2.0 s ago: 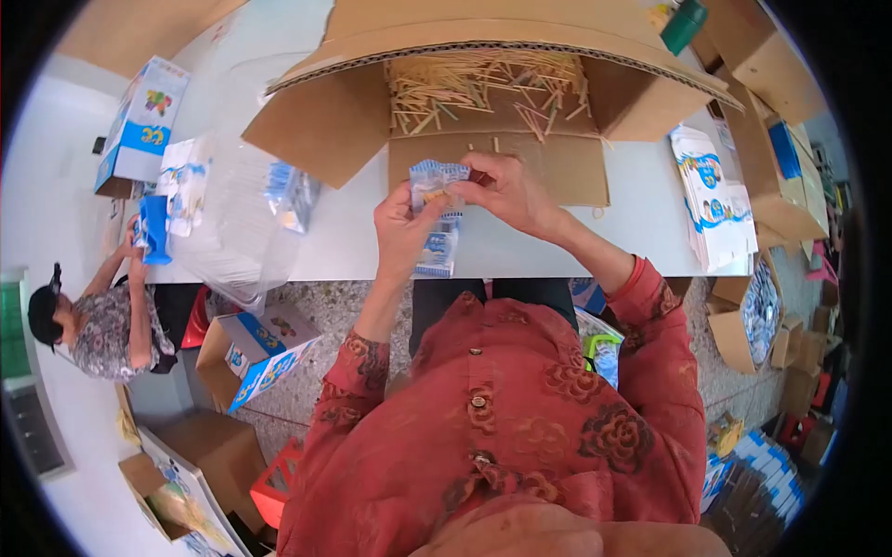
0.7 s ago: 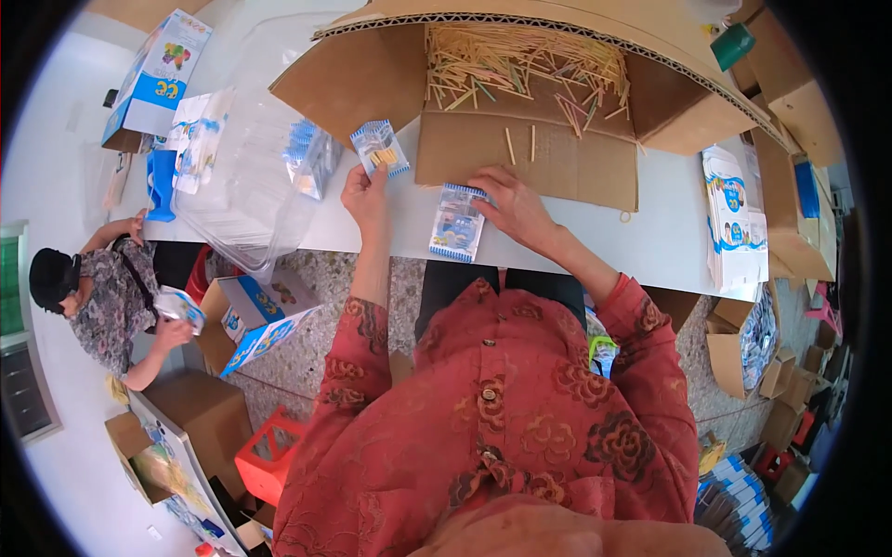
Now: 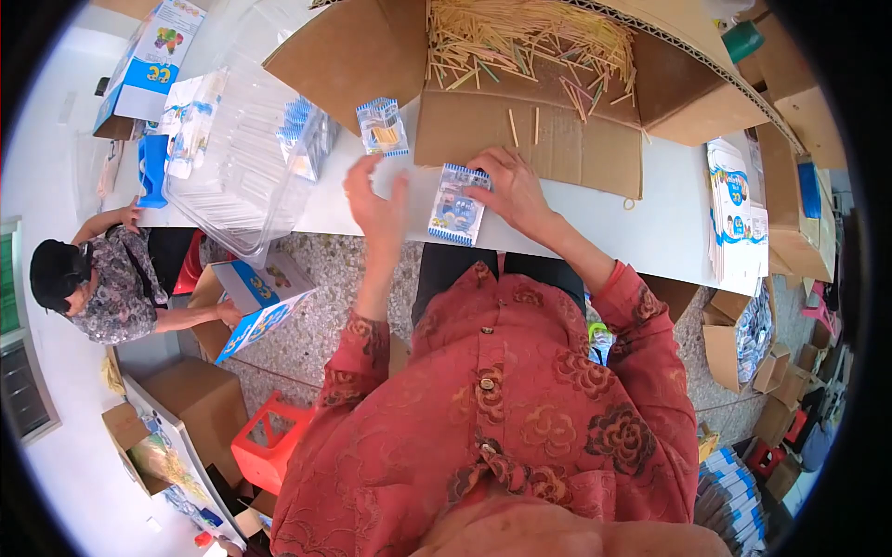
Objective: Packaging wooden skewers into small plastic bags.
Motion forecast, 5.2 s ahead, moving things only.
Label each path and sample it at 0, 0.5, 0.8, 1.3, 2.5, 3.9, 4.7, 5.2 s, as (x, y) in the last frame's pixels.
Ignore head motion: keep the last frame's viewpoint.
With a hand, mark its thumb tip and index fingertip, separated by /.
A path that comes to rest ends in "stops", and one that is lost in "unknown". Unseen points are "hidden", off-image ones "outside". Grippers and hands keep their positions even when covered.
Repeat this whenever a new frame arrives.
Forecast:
small clear plastic bag with blue striped edges: (459, 205) (459, 205) (458, 206) (459, 203) (471, 197) (490, 203) (456, 155) (448, 173)
left hand: (393, 175)/(369, 159) (460, 212)/(432, 178) (460, 212)/(430, 177) (460, 210)/(432, 176) (477, 212)/(468, 212) (498, 208)/(491, 204) (452, 166)/(443, 167) (444, 179)/(435, 184)
right hand: (471, 191)/(472, 168) (470, 191)/(468, 176) (467, 191)/(457, 170) (477, 184)/(465, 160) (507, 207)/(503, 174) (514, 205)/(517, 198) (520, 63)/(520, 48) (523, 54)/(526, 41)

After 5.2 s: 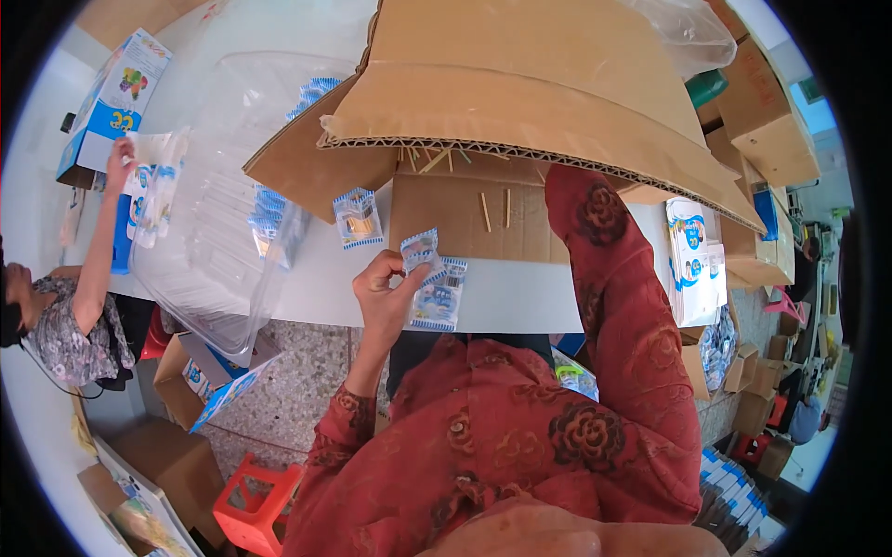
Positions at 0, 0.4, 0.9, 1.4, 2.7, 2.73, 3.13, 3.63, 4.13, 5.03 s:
small clear plastic bag with blue striped edges: (422, 256) (425, 254) (444, 258) (461, 258) (475, 255) (475, 256) (477, 262) (472, 254) (475, 246) (441, 232)
bunch of short wooden skewers: hidden hidden hidden (518, 145) (531, 240) (532, 238) (534, 238) (517, 233) (504, 227) (442, 242)
left hand: (421, 266)/(412, 271) (425, 266)/(417, 269) (440, 267)/(430, 268) (458, 266)/(447, 266) (472, 269)/(465, 268) (471, 269)/(464, 268) (474, 270)/(465, 269) (474, 261)/(466, 256) (475, 257)/(471, 249) (444, 248)/(441, 231)
right hand: (491, 122)/(494, 107) (491, 125)/(492, 115) (514, 136)/(511, 132) (504, 153)/(507, 150) (517, 256)/(517, 242) (519, 252)/(518, 239) (520, 246)/(519, 239) (513, 246)/(510, 235) (500, 230)/(492, 212) (510, 212)/(494, 198)

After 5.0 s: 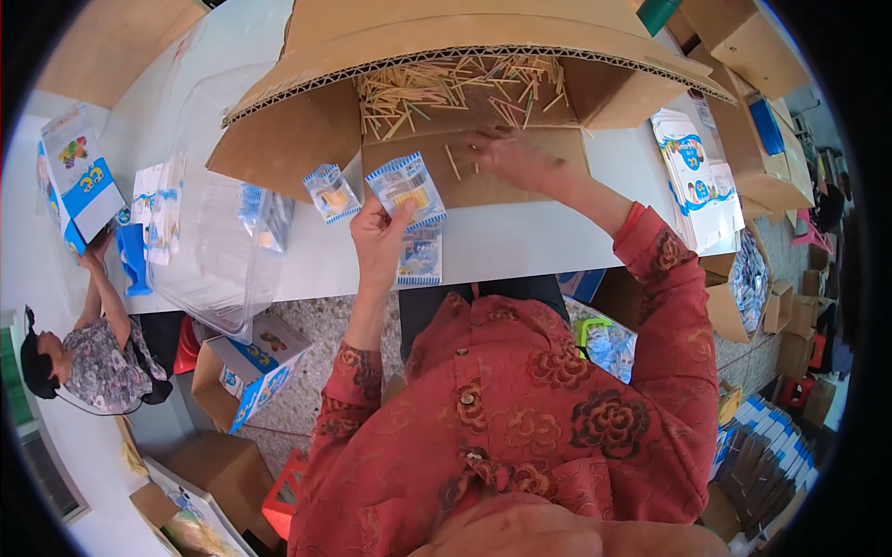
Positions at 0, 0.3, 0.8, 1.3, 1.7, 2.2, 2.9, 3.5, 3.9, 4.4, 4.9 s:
small clear plastic bag with blue striped edges: (406, 191) (411, 196) (421, 204) (429, 205) (430, 204) (436, 205) (441, 204) (429, 207) (436, 220) stops
bunch of short wooden skewers: (408, 199) (414, 205) (421, 212) (428, 210) (429, 212) (433, 214) (439, 211) (428, 214) (433, 225) stops
pair of short wooden skewers: (463, 162) (463, 162) (463, 152) (463, 141) (461, 160) (454, 175) (446, 169) (434, 185) (440, 203) (427, 202) (432, 202)
left hand: (410, 204)/(407, 190) (413, 209)/(410, 196) (420, 210)/(416, 205) (428, 214)/(420, 207) (429, 216)/(420, 207) (435, 218)/(429, 210) (440, 214)/(437, 208) (430, 219)/(426, 209) (440, 227)/(434, 219) stops
right hand: (482, 161)/(464, 150) (483, 168)/(464, 160) (466, 167)/(455, 163) (468, 143)/(459, 134) (467, 164)/(457, 157) (457, 175)/(447, 171) (450, 168)/(431, 144) (447, 177)/(429, 169) (440, 197)/(422, 190) (435, 192)/(422, 187) (442, 188)/(428, 181)

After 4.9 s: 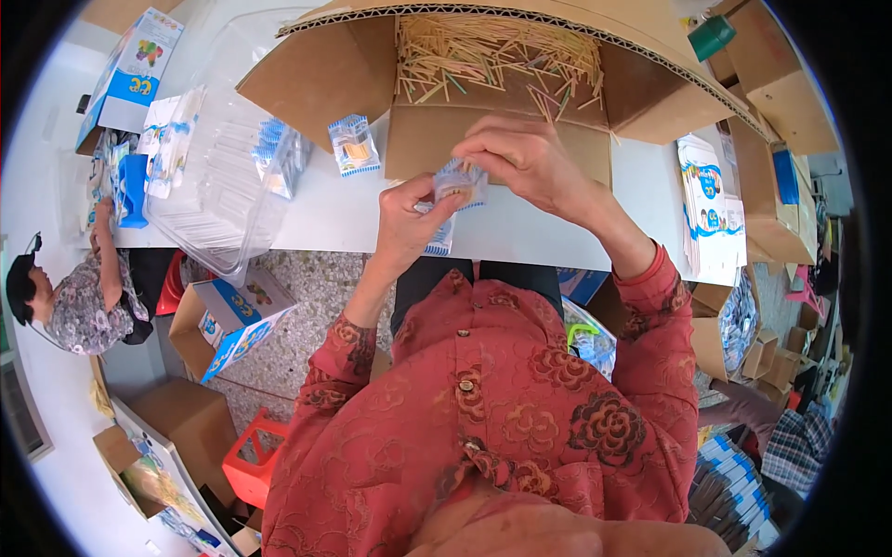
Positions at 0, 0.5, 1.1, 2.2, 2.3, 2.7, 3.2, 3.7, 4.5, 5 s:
small clear plastic bag with blue striped edges: (460, 185) (423, 173) (351, 157) (361, 166) stops
small clear plastic bag with blue striped edges: (440, 234) (440, 234) (440, 234) (435, 216) (435, 214) (440, 210) (449, 229) (456, 206) (456, 228) (444, 200)
bunch of short wooden skewers: (457, 192) (423, 182) (355, 163) (360, 169) stops
left hand: (458, 200)/(452, 189) (424, 186)/(424, 178) (353, 169)/(330, 160) (423, 219)/(399, 193) (428, 219)/(413, 200) (431, 222)/(426, 221) (443, 227)/(438, 226) (451, 221)/(446, 218) (452, 228)/(448, 227) (452, 207)/(451, 202)
right hand: (476, 156)/(463, 146) (464, 190)/(443, 153) (451, 206)/(449, 177) (443, 199)/(451, 190) (445, 200)/(453, 191) (459, 204)/(454, 182) (467, 204)/(465, 171) (467, 201)/(468, 191) (488, 242)/(481, 233) (469, 208)/(469, 199)

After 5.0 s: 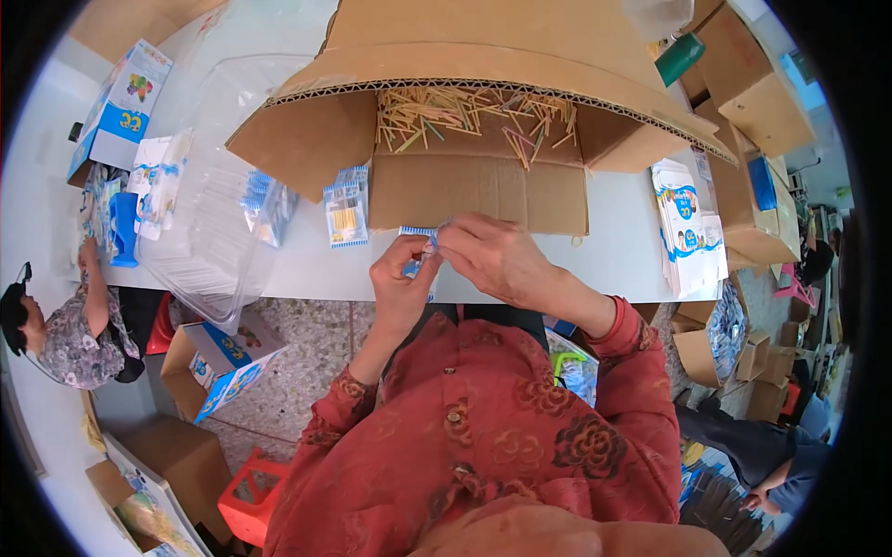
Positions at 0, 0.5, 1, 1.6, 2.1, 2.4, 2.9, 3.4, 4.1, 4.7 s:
small clear plastic bag with blue striped edges: (425, 251) (420, 230) (406, 240) (409, 244) (422, 244) (426, 238) (435, 226) (446, 224) stops
bunch of short wooden skewers with a green one: hidden hidden hidden hidden hidden (502, 112) (507, 119) (486, 169) (492, 178) (487, 182)
left hand: (433, 254)/(432, 249) (418, 244)/(417, 240) (405, 254)/(404, 249) (410, 257)/(409, 250) (420, 260)/(418, 250) (425, 251)/(423, 243) (434, 235)/(427, 232) (443, 239)/(436, 233) (444, 241)/(439, 234) (446, 245)/(442, 238)
right hand: (449, 257)/(449, 248) (450, 130)/(448, 121) (455, 97)/(458, 78) (465, 99)/(472, 85) (501, 96)/(507, 87) (486, 124)/(490, 108) (489, 129)/(487, 128) (465, 191)/(465, 190) (472, 202)/(469, 201) (468, 206)/(467, 200)

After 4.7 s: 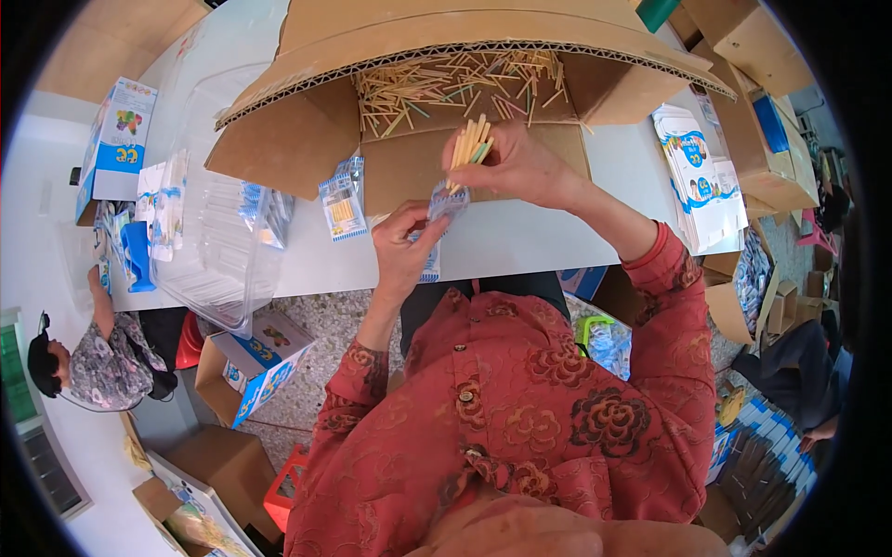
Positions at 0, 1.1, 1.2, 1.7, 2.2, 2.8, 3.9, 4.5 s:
small clear plastic bag with blue striped edges: (446, 203) (445, 180) (444, 178) (450, 175) (445, 173) (434, 176) (371, 234) (346, 221)
bunch of short wooden skewers with a green one: (468, 152) (448, 131) (448, 132) (454, 142) (450, 134) (436, 185) (371, 242) (346, 225)
left hand: (443, 222)/(438, 215) (442, 192)/(436, 176) (439, 190)/(434, 174) (444, 186)/(445, 171) (437, 188)/(439, 173) (414, 184)/(429, 173) (380, 240)/(372, 226) (346, 222)/(318, 207)
right hand: (452, 180)/(451, 174) (431, 132)/(438, 137) (427, 136)/(441, 137) (435, 129)/(432, 138) (438, 109)/(414, 126) (434, 141)/(404, 113) (402, 224)/(401, 215) (449, 212)/(443, 196)

